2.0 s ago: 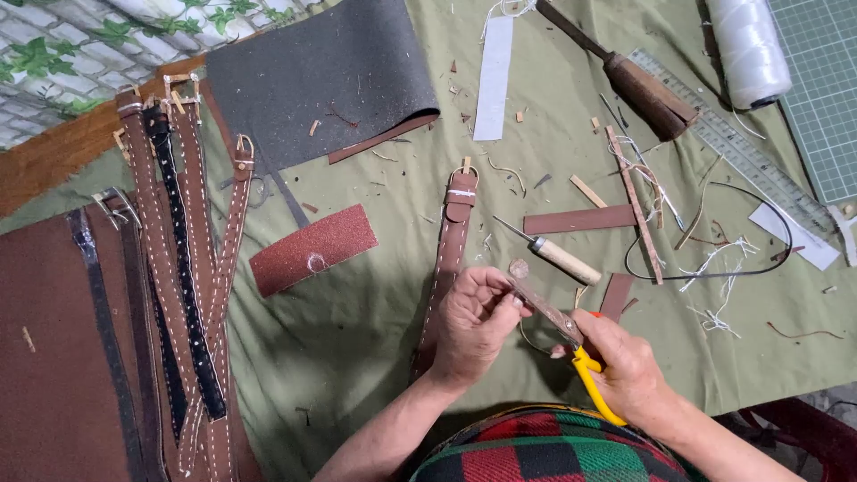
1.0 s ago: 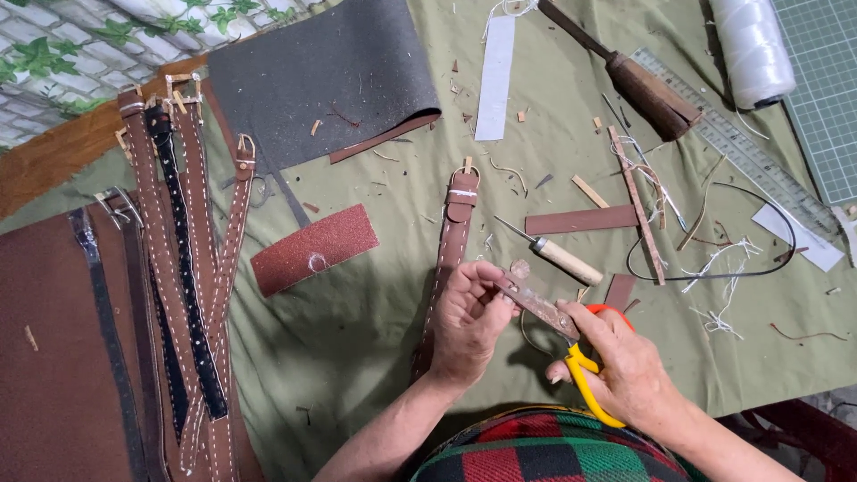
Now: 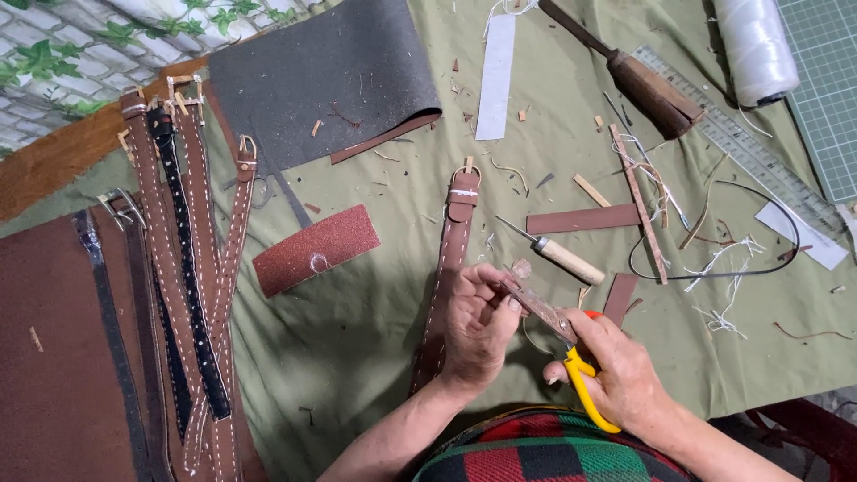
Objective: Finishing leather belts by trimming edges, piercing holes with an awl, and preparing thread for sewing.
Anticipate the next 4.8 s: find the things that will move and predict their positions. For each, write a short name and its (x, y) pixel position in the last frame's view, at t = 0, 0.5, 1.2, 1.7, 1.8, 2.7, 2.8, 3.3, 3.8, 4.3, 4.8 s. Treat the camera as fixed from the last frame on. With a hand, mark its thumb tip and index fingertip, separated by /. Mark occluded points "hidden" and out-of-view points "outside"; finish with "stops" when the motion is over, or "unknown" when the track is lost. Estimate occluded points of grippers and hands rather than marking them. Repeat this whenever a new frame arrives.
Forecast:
scissors with yellow and red handles: (569, 340) (568, 342) (580, 348) (586, 343) (585, 343) (588, 346) (590, 346) (650, 297) (725, 237) stops
awl with pale wooden handle: (556, 252) (556, 252) (556, 252) (556, 252) (556, 252) (556, 252) (556, 252) (556, 252) (556, 252) (556, 251) (664, 283)
tiny round leather piece: (510, 296) (516, 296) (527, 300) (514, 307) (513, 308) (511, 311) (513, 311) (528, 296) (532, 295) hidden hidden
left hand: (513, 300)/(503, 280) (516, 301)/(506, 285) (524, 306)/(508, 292) (521, 313)/(503, 283) (519, 311)/(503, 283) (517, 315)/(509, 289) (516, 316)/(509, 289) (521, 301)/(511, 286) (524, 297)/(515, 280) (517, 294)/(513, 287) (546, 268)/(545, 263)
right hand: (544, 371)/(555, 319) (543, 369)/(556, 321) (560, 355)/(560, 347) (566, 383)/(577, 321) (564, 384)/(574, 320) (573, 371)/(578, 331) (577, 369)/(581, 327) (624, 328)/(644, 287) (733, 261)/(743, 241) (571, 280)/(582, 250) (677, 306)/(699, 278)

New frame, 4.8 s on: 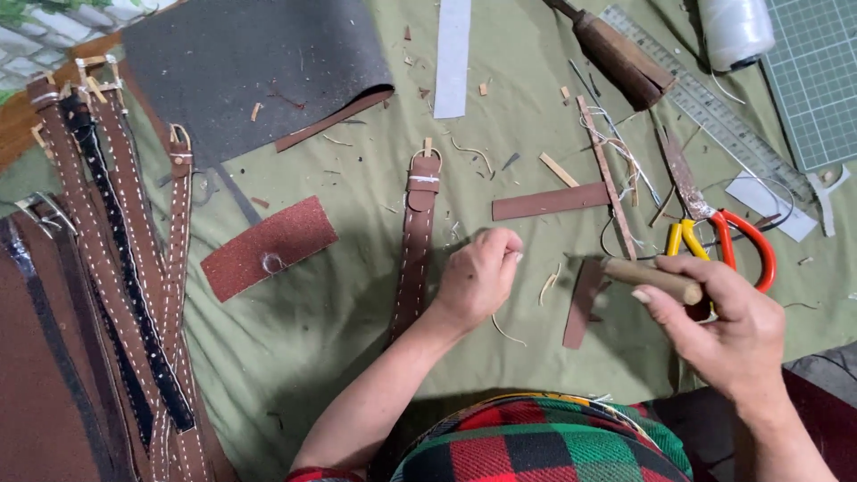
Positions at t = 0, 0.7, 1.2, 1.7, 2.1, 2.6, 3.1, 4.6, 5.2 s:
awl with pale wooden handle: (632, 273) (611, 265) (599, 257) (598, 256) (595, 256) (593, 254) (594, 255) (529, 249) (526, 251)
left hand: (513, 256)/(512, 251) (514, 258)/(512, 245) (512, 255)/(510, 247) (511, 257)/(510, 250) (512, 255)/(511, 250) (513, 255)/(512, 249) (514, 252)/(512, 248) (569, 275)/(555, 209) (562, 261)/(555, 230)
right hand: (645, 294)/(668, 263) (611, 276)/(607, 257) (603, 264)/(600, 250) (600, 265)/(598, 251) (596, 267)/(595, 250) (593, 266)/(594, 249) (595, 267)/(597, 250) (532, 280)/(545, 264) (615, 102)/(635, 47)

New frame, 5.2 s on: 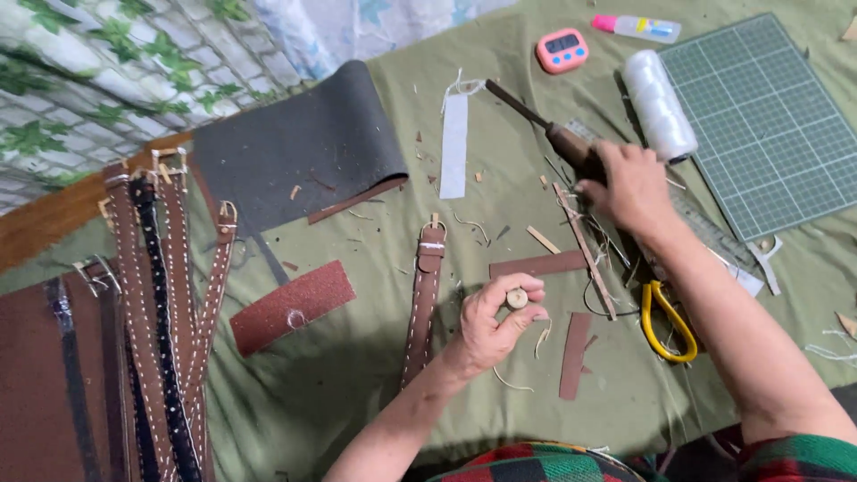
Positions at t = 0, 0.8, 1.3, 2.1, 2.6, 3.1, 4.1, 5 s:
awl with pale wooden handle: (517, 299) (524, 301) (530, 301) (526, 298) (525, 297) (527, 297) (530, 297) (533, 308)
chisel with thick brown wooden handle: (568, 145) (715, 256) (593, 269) (619, 294) (647, 328) (578, 308) (579, 285) (598, 272)
left hand: (547, 309)/(540, 283) (549, 314)/(543, 288) (557, 310)/(551, 288) (542, 306)/(545, 290) (548, 315)/(546, 291) (544, 308)/(543, 291) (546, 309)/(542, 287) (556, 326)/(548, 303)
right hand: (584, 188)/(594, 148) (698, 257)/(757, 194) (598, 295)/(606, 253) (641, 331)/(648, 259) (671, 365)/(612, 320) (589, 341)/(505, 283) (610, 322)/(598, 265) (619, 304)/(614, 251)

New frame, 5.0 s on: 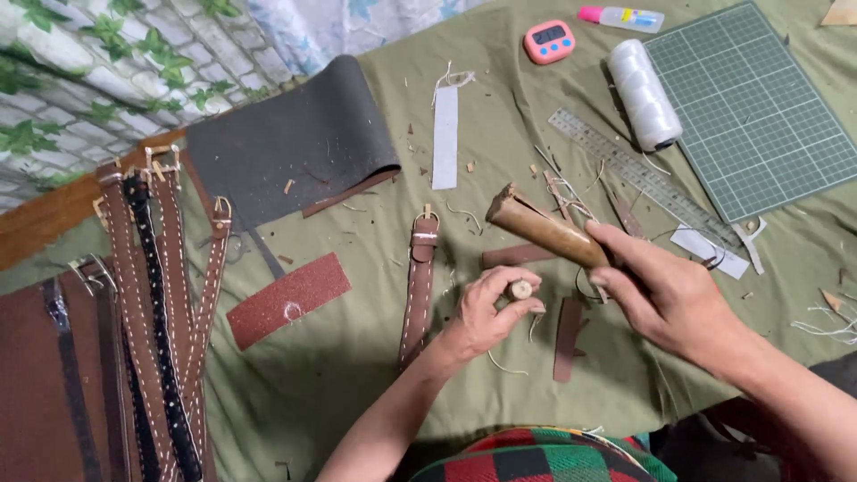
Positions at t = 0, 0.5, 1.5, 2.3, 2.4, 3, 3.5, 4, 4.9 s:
awl with pale wooden handle: (520, 289) (507, 294) (509, 305) (551, 289) (552, 298) (562, 327) (552, 338) (551, 342) (537, 343)
chisel with thick brown wooden handle: (578, 248) (617, 162) (613, 164) (615, 173) stops
tiny round leather piece: hidden hidden hidden (501, 280) (502, 285) (495, 297) hidden hidden (481, 324)
left hand: (542, 306)/(535, 283) (534, 305)/(526, 284) (538, 306)/(529, 281) (494, 311)/(492, 281) (496, 311)/(492, 281) (497, 307)/(498, 282) (495, 316)/(495, 302) (492, 320)/(492, 309) (482, 320)/(488, 313)
right hand: (600, 279)/(595, 228) (623, 179)/(633, 157) (620, 184)/(630, 156) (566, 307)/(566, 285) (571, 314)/(568, 285) (577, 318)/(555, 331) (570, 342)/(546, 328) (567, 362)/(559, 330) (540, 363)/(543, 333)

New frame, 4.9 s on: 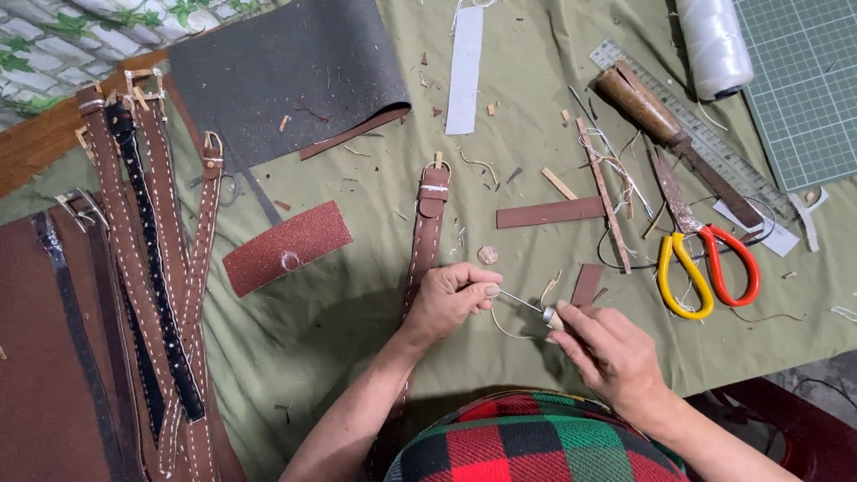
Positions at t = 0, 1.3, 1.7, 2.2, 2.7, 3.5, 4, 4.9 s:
awl with pale wooden handle: (553, 317) (539, 319) (539, 315) (537, 330) (542, 319) (537, 319) (534, 317) (538, 328)
tiny round leather piece: (493, 291) (488, 282) (482, 288) (480, 290) (485, 287) (481, 288) (474, 278) (479, 293)
left hand: (494, 287)/(501, 280) (489, 294)/(488, 265) (478, 283)/(487, 282) (481, 291)/(490, 279) (481, 285)/(486, 280) (481, 287)/(486, 279) (474, 283)/(487, 275) (476, 293)/(487, 279)
right hand: (553, 338)/(560, 307) (545, 335)/(536, 317) (540, 338)/(545, 306) (548, 329)/(529, 332) (547, 339)/(544, 309) (546, 339)/(538, 312) (545, 334)/(532, 314) (542, 348)/(540, 318)

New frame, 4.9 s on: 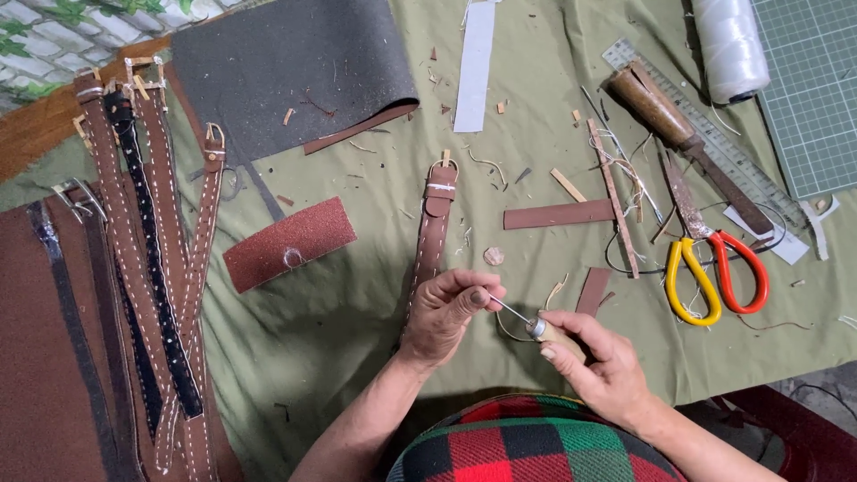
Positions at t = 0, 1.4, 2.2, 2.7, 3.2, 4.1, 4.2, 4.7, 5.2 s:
tiny round leather piece: (485, 295) (488, 295) (482, 291) (479, 290) (480, 293) (475, 287) (474, 285) (476, 281) (463, 271)
left hand: (482, 295)/(493, 280) (484, 291)/(489, 285) (479, 289)/(490, 286) (476, 289)/(483, 286) (476, 295)/(479, 287) (467, 290)/(492, 276) (469, 286)/(485, 288) (474, 286)/(484, 277) (453, 266)/(467, 269)
right hand: (547, 351)/(545, 320) (550, 349)/(534, 327) (550, 341)/(530, 334) (547, 347)/(530, 328) (546, 346)/(528, 329) (546, 346)/(530, 327) (546, 345)/(528, 325) (548, 339)/(530, 327) (544, 350)/(542, 318)

